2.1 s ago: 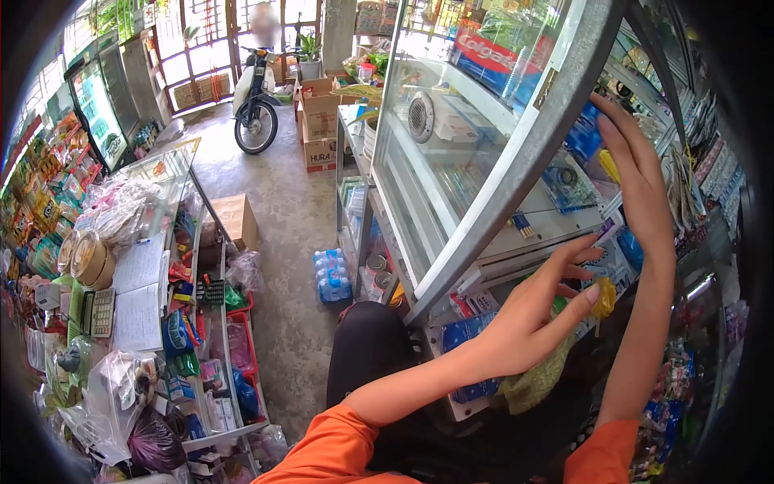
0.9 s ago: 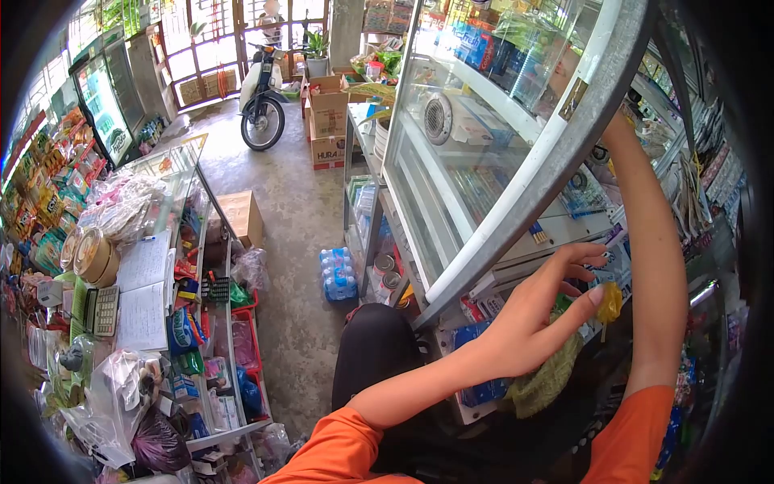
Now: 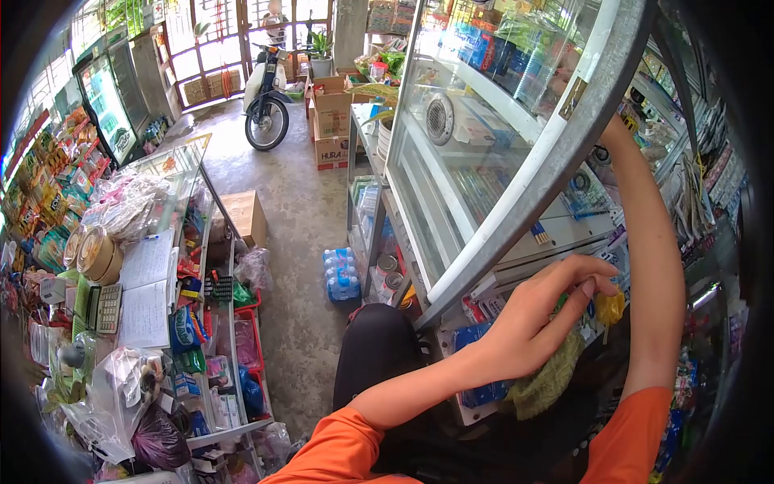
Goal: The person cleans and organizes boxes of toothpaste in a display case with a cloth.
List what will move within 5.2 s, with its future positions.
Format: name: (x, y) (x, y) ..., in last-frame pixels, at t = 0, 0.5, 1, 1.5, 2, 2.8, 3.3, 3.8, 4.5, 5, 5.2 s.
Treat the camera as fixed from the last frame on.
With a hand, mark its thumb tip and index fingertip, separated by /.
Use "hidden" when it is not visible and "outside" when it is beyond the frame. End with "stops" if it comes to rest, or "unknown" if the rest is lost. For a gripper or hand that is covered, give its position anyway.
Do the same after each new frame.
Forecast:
Colgate MaxFresh toothpaste box: (474, 40) (475, 41) (626, 134) (632, 145) (618, 150) (631, 204) (625, 237) (632, 248) (648, 296) (675, 187) (630, 153)
left hand: (587, 288)/(609, 266) (587, 290)/(608, 274) (596, 301)/(612, 271) (601, 302)/(616, 273) (594, 296)/(607, 264) (606, 296)/(589, 234) (597, 292)/(592, 235) (612, 303)/(599, 244) (576, 278)/(603, 222) (604, 297)/(611, 230) (601, 299)/(609, 235)
right hand: (561, 89)/(556, 78) (564, 89)/(561, 79) (654, 172)/(652, 148) (683, 196)/(663, 186) (666, 186)/(640, 177) (618, 290)/(608, 248) (660, 281)/(648, 247) (685, 257)/(693, 205) (666, 362)/(706, 313) (680, 254)/(717, 226) (649, 201)/(675, 166)

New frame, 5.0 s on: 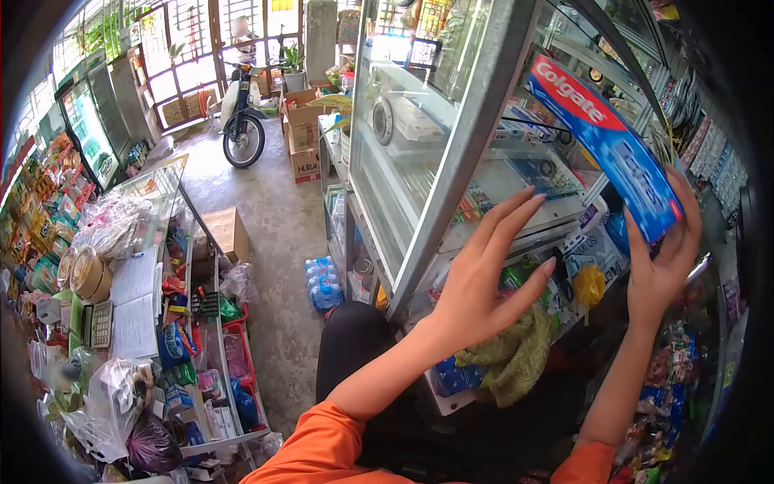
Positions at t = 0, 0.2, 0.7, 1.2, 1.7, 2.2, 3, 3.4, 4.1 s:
green cleaning cloth: (518, 353) (518, 353) (518, 353) (518, 353) (518, 353) (518, 353) (518, 353) (554, 319) (542, 321)
Colgate MaxFresh toothpaste box: (608, 143) (559, 121) (420, 45) (410, 46) (403, 22) (406, 17) hidden hidden hidden
left hand: (545, 266)/(538, 197) (540, 268)/(537, 202) (531, 273)/(530, 213) (525, 275)/(523, 217) (514, 271)/(512, 214) (521, 275)/(519, 221) (486, 314)/(490, 298) (482, 330)/(485, 305) (490, 326)/(487, 299)
right hand: (634, 215)/(671, 177) (591, 166)/(612, 124) (533, 102)/(535, 78) (523, 42)/(523, 29) (494, 38)/(490, 25) (519, 49)/(508, 40) (531, 307)/(536, 281) (580, 286)/(588, 275) (584, 285)/(593, 272)

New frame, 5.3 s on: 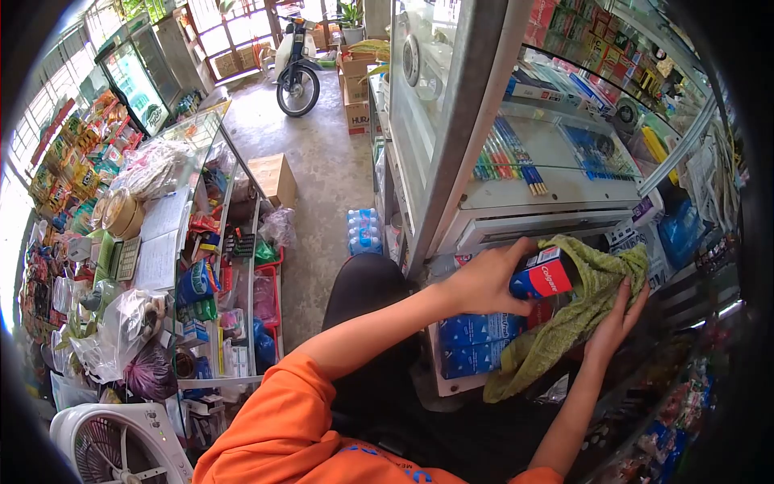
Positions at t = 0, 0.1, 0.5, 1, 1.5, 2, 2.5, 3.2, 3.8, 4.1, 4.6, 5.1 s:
green cleaning cloth: (578, 309) (580, 310) (602, 273) (660, 266) (509, 385) (353, 469) outside (555, 377) (516, 346) (580, 316) (539, 347) (505, 366)
Colgate MaxFresh toothpaste box: (541, 276) (546, 273) (592, 222) (608, 285) (611, 286) (497, 369) (546, 373) (616, 287) (574, 249) (597, 263) (597, 270) (563, 262)
left hand: (529, 307)/(534, 247) (534, 306)/(541, 240) (592, 257)/(578, 177) (597, 288)/(600, 224) (574, 306)/(581, 209) (393, 435)/(415, 258) (485, 448)/(508, 312) (629, 297)/(628, 240) (587, 269)/(573, 196) (590, 291)/(589, 212) (587, 274)/(588, 206) (556, 236)/(560, 182)
right hand: (630, 283)/(641, 276) (635, 286)/(644, 279) (558, 326)/(580, 295) (670, 295)/(686, 281) (591, 371)/(637, 311) (466, 461)/(548, 382) (497, 477)/(575, 410) (601, 366)/(636, 321) (547, 344)/(587, 292) (646, 293)/(661, 233) (582, 334)/(617, 278) (531, 366)/(564, 322)

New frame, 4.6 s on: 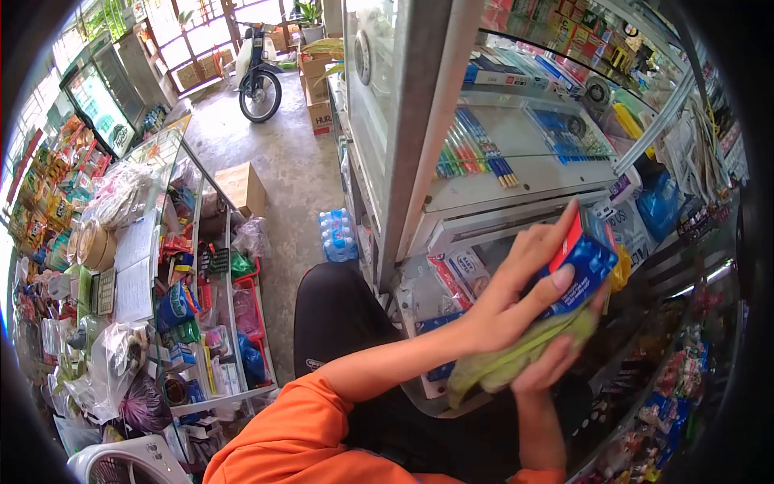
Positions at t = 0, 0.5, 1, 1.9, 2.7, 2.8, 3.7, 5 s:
green cleaning cloth: (520, 353) (488, 368) (518, 364) (559, 344) (569, 336) (576, 331) (549, 353) (568, 354)
Colgate MaxFresh toothpaste box: (577, 266) (541, 261) (572, 277) (588, 278) (594, 274) (597, 273) (568, 280) (549, 273)
left hand: (566, 278)/(564, 202) (529, 242)/(531, 178) (582, 323)/(573, 219) (580, 308)/(580, 226) (575, 294)/(578, 213) (574, 292)/(582, 220) (571, 321)/(564, 238) (550, 320)/(541, 227)
right hand: (565, 338)/(599, 272) (515, 367)/(547, 318) (586, 329)/(599, 281) (621, 336)/(629, 278) (618, 338)/(612, 292) (639, 329)/(628, 284) (600, 344)/(585, 300) (608, 360)/(597, 319)

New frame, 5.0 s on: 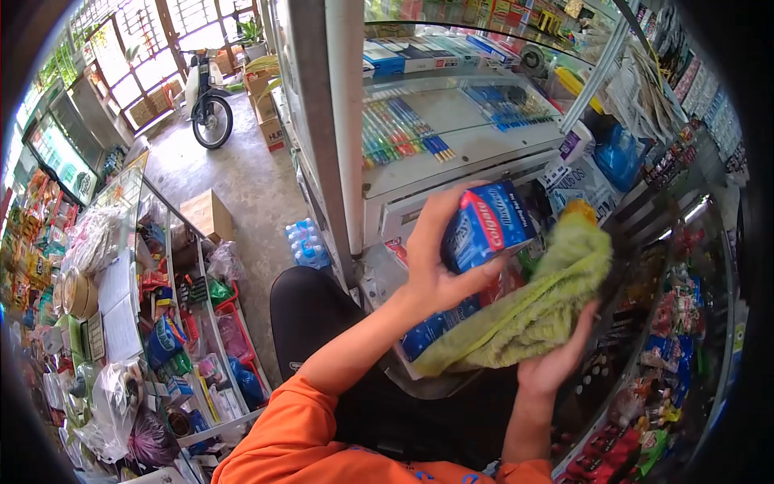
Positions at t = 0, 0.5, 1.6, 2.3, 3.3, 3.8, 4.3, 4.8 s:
green cleaning cloth: (538, 309) (493, 269) (493, 256) stops
Colgate MaxFresh toothpaste box: (486, 227) (468, 214) (511, 206) (578, 232) outside hidden hidden hidden
left hand: (498, 272)/(468, 187) (503, 243)/(474, 179) (521, 233)/(501, 178) (522, 315)/(522, 225) (481, 303)/(455, 166) (450, 253)/(442, 168) (463, 227)/(461, 170) (458, 201)/(462, 181)
right hand: (578, 305)/(557, 267) (539, 267)/(547, 216) (546, 256)/(519, 222) (662, 164)/(647, 137) outside outside outside (524, 204)/(510, 202)

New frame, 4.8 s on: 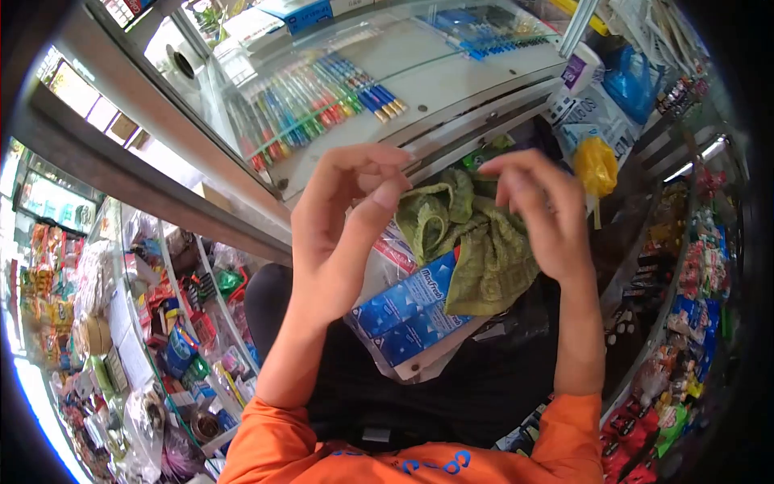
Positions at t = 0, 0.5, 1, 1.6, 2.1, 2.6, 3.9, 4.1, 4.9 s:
green cleaning cloth: (478, 242) (473, 228) (496, 218) (480, 189) (509, 213) (503, 207) (524, 190) (502, 224) (604, 183)
Colgate MaxFresh toothpaste box: (406, 294) (430, 282) (398, 277) (413, 257) (433, 240) (409, 156) (439, 163) (428, 139) (529, 204)
left hand: (386, 197)/(393, 159) (446, 308)/(434, 261) (447, 291)/(424, 239) (447, 268)/(432, 218) (444, 279)/(435, 222) (441, 223)/(418, 174) (456, 161)/(423, 121) (438, 138)/(428, 107) (546, 226)/(517, 167)
right hand: (511, 176)/(490, 170) (505, 267)/(495, 226) (484, 288)/(469, 270) (473, 250)/(459, 225) (539, 227)/(526, 187) (473, 299)/(483, 230) (526, 260)/(519, 160) (495, 322)/(487, 195) (614, 238)/(573, 169)

